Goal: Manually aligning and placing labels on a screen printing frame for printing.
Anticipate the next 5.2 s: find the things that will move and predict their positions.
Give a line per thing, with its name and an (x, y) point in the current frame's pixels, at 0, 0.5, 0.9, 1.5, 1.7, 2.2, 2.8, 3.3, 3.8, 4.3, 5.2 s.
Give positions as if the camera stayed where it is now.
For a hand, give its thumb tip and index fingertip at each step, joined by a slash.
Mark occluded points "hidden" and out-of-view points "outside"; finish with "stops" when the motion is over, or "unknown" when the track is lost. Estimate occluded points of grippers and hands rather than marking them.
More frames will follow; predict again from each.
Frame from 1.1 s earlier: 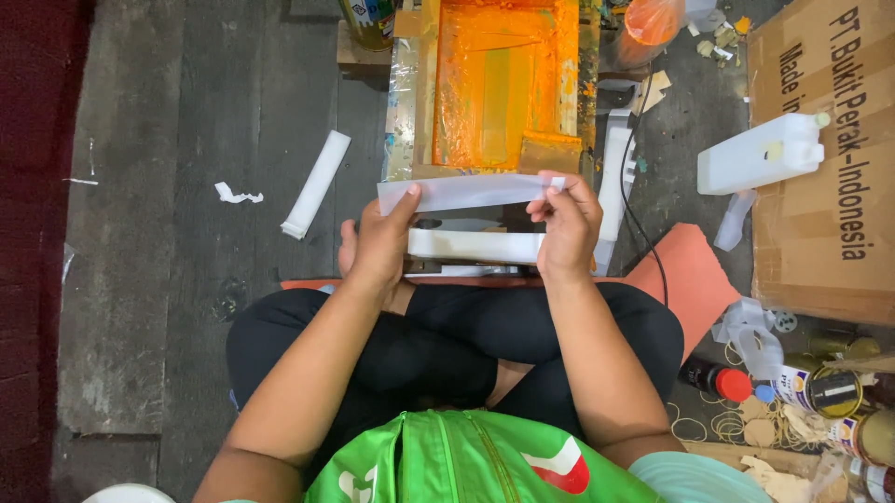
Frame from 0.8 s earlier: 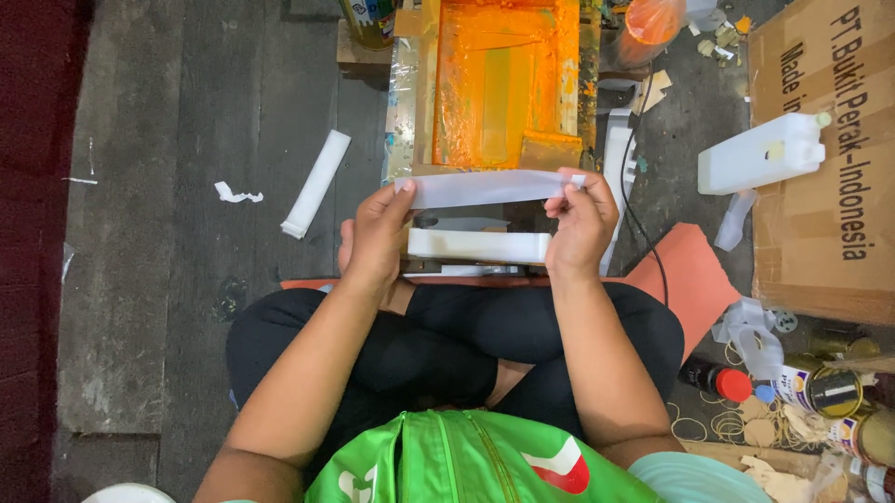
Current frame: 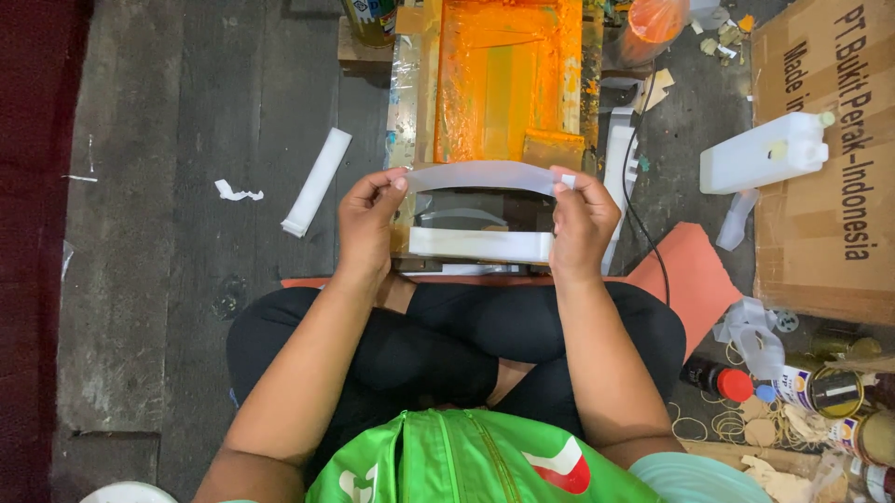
translucent white label strip: (489, 175) (479, 177) (479, 177) (486, 183) (493, 182) (533, 212) (537, 219) (539, 218) (528, 216) (511, 214) (481, 204)
left hand: (403, 180)/(401, 170) (394, 185)/(396, 174) (391, 190)/(395, 182) (415, 190)/(407, 174) (418, 191)/(409, 174) (456, 214)/(452, 193) (474, 237)/(477, 213) (466, 220)/(465, 207) (451, 206)/(443, 208) (434, 193)/(426, 206) (397, 178)/(391, 196)
right hand: (558, 188)/(555, 170) (561, 188)/(556, 165) (561, 189)/(553, 177) (556, 184)/(571, 166) (553, 187)/(576, 160) (500, 208)/(495, 181) (484, 220)/(477, 199) (490, 214)/(482, 194) (492, 211)/(486, 191) (495, 208)/(490, 189) (502, 204)/(500, 183)

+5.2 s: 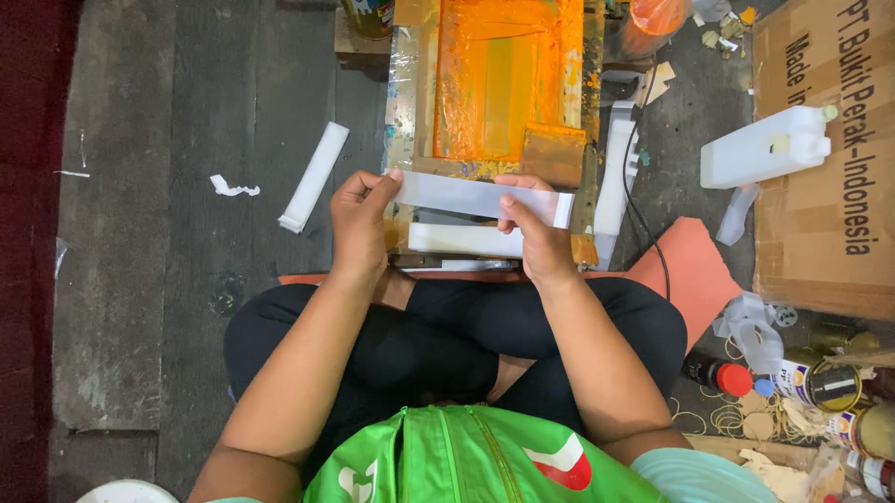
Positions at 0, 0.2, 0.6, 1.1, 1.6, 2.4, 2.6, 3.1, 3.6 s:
translucent white label strip: (481, 198) (481, 198) (461, 195) (441, 186) (441, 183) (426, 206) (422, 226) (421, 221) (422, 213)
left hand: (395, 172)/(390, 190) (395, 171)/(389, 190) (373, 163)/(370, 183) (377, 163)/(359, 164) (376, 165)/(367, 144) (455, 215)/(457, 172) (475, 229)/(480, 199) (476, 222)/(456, 208) (465, 212)/(425, 202)
right hand: (503, 198)/(500, 177) (503, 198)/(500, 177) (508, 197)/(504, 178) (505, 194)/(504, 173) (507, 191)/(505, 171) (490, 206)/(484, 189) (475, 219)/(468, 198) (467, 237)/(460, 203) (481, 229)/(479, 192)

